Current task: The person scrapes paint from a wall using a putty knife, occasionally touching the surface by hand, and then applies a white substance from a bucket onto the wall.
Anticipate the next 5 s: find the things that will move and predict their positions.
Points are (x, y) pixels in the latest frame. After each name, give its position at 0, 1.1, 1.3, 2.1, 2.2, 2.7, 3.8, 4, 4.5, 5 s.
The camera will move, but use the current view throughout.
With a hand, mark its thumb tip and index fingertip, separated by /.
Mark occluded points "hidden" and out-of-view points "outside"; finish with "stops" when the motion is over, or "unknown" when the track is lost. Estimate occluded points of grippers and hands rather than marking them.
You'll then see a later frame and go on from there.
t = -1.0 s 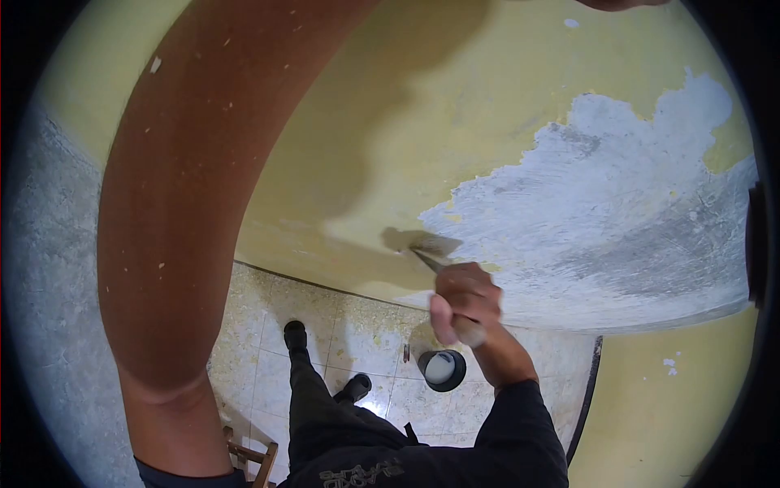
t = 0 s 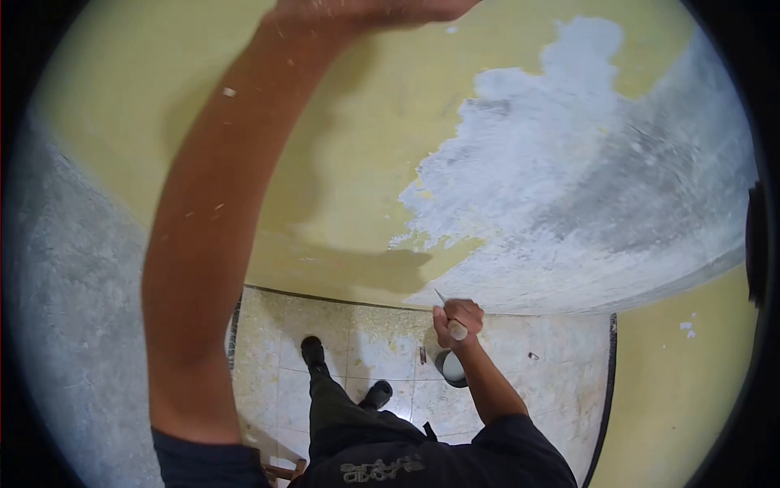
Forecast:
metal putty knife with wooden handle: (442, 300) (466, 396) (450, 338) (418, 214) (414, 217) (406, 216) (393, 226) (401, 226) (421, 227) (418, 226)
right hand: (435, 305)/(447, 323) (497, 386)/(489, 401) (480, 350)/(477, 362) (438, 214)/(450, 236) (431, 237)/(447, 253) (418, 238)/(438, 252) (396, 252)/(411, 269) (411, 244)/(424, 259) (448, 228)/(461, 251) (448, 244)/(457, 255)

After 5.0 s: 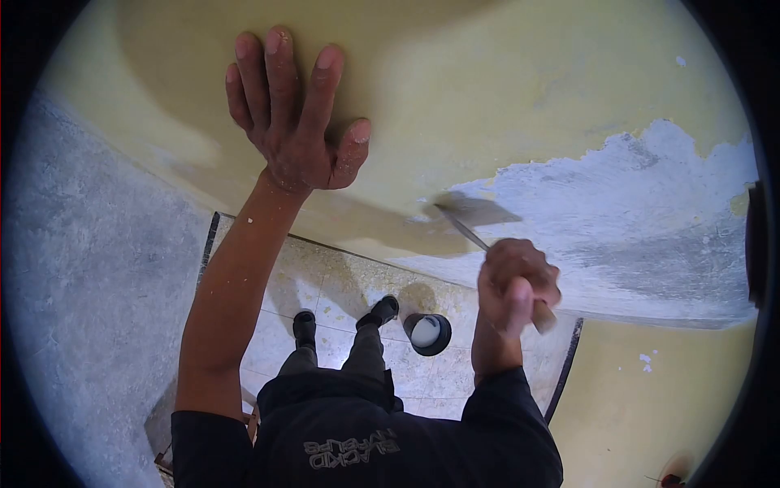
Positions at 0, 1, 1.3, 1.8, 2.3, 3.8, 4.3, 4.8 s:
metal putty knife with wooden handle: (481, 245) (467, 321) (488, 380) (435, 383) (449, 338) (489, 243) (494, 243) (494, 240)
left hand: (368, 126)/(322, 40) (396, 145)/(370, 67) (444, 306)/(482, 292) (425, 340)/(435, 317) (452, 307)/(457, 266) (481, 216)/(466, 247) (486, 219)/(468, 254) (485, 215)/(465, 254)
right hand: (520, 289)/(515, 293) (476, 340)/(477, 355) (536, 390)/(517, 398) (474, 425)/(475, 401) (443, 361)/(441, 358) (477, 244)/(459, 254) (484, 245)/(463, 268) (483, 246)/(464, 254)

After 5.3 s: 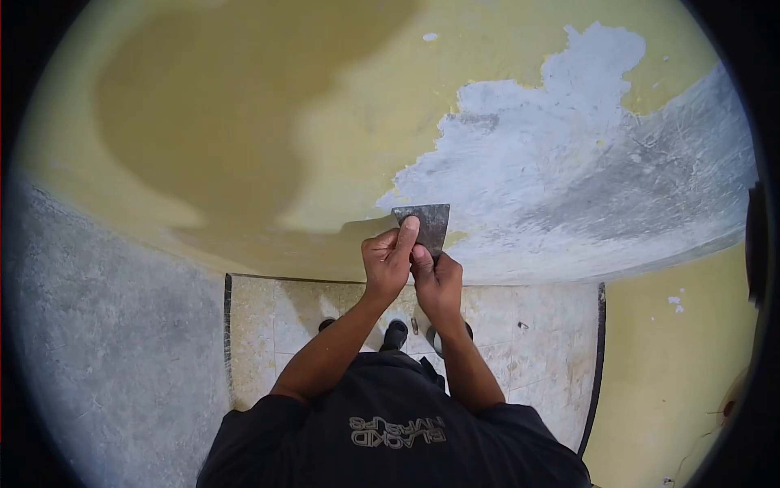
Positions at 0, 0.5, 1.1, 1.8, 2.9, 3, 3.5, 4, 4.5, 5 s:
metal putty knife with wooden handle: (429, 239) (430, 234) (424, 224) (434, 219) (437, 219) (437, 216) (434, 215) (436, 210) (454, 206) (460, 220)
left hand: (410, 217)/(408, 250) (410, 217)/(413, 245) (404, 214)/(414, 235) (408, 208)/(416, 225) (409, 205)/(415, 228) (408, 211)/(415, 232) (407, 208)/(417, 225) (406, 197)/(412, 221) (427, 195)/(429, 213) (440, 203)/(443, 224)
right hand: (421, 246)/(414, 261) (418, 238)/(414, 254) (417, 225)/(411, 238) (423, 213)/(413, 219) (426, 212)/(416, 222) (425, 210)/(415, 220) (424, 210)/(416, 220) (423, 204)/(416, 216) (444, 198)/(430, 218) (452, 213)/(440, 229)

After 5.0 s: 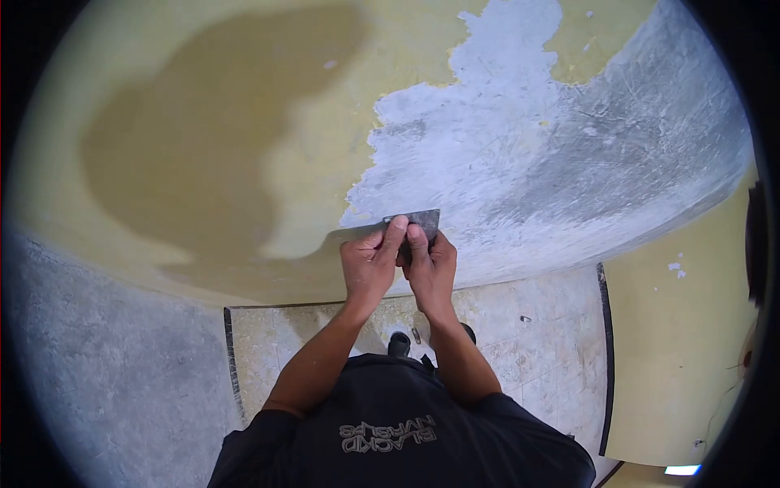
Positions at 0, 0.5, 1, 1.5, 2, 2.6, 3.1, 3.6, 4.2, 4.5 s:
metal putty knife with wooden handle: (423, 227) (456, 215) (464, 200) (472, 189) (419, 240) (414, 240) (415, 238) (423, 236) (429, 232) (431, 234)
left hand: (399, 213)/(407, 233) (433, 208)/(430, 227) (441, 193)/(438, 219) (452, 182)/(451, 204) (396, 239)/(401, 257) (393, 243)/(398, 258) (392, 241)/(397, 254) (402, 239)/(404, 245) (408, 234)/(411, 242) (412, 233)/(415, 245)
right hand: (413, 221)/(406, 238) (447, 211)/(436, 229) (456, 198)/(438, 216) (460, 186)/(441, 207) (414, 244)/(406, 248) (409, 240)/(402, 248) (409, 238)/(400, 245) (415, 238)/(409, 241) (419, 235)/(414, 234) (423, 236)/(417, 235)

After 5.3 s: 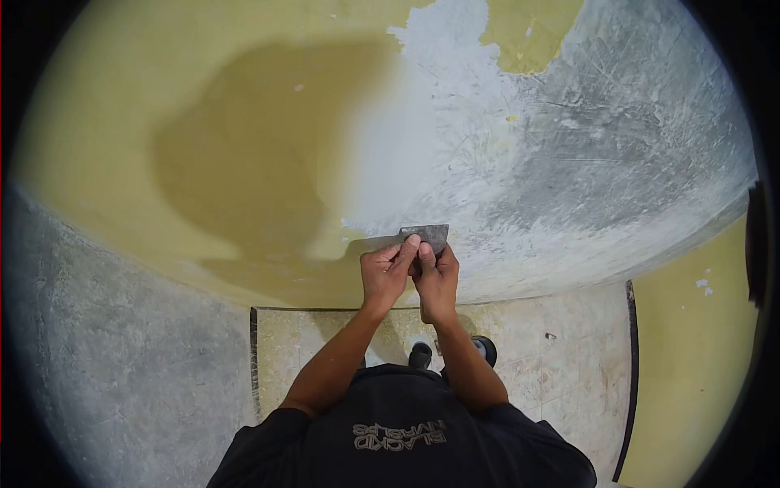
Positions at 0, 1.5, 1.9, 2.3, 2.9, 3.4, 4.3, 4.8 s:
metal putty knife with wooden handle: (430, 240) (386, 255) (382, 253) (388, 259) (451, 247) (453, 246) stops
left hand: (413, 236)/(416, 253) (380, 221)/(388, 240) (377, 215)/(385, 234) (384, 221)/(387, 243) (434, 246)/(434, 254) (438, 244)/(438, 256) (441, 241)/(442, 253) (444, 243)/(444, 257)
right hand: (426, 239)/(416, 245) (392, 225)/(392, 231) (388, 221)/(386, 227) (395, 229)/(391, 235) (451, 247)/(440, 255) (455, 249)/(442, 252) (457, 243)/(445, 252) (458, 243)/(448, 251)

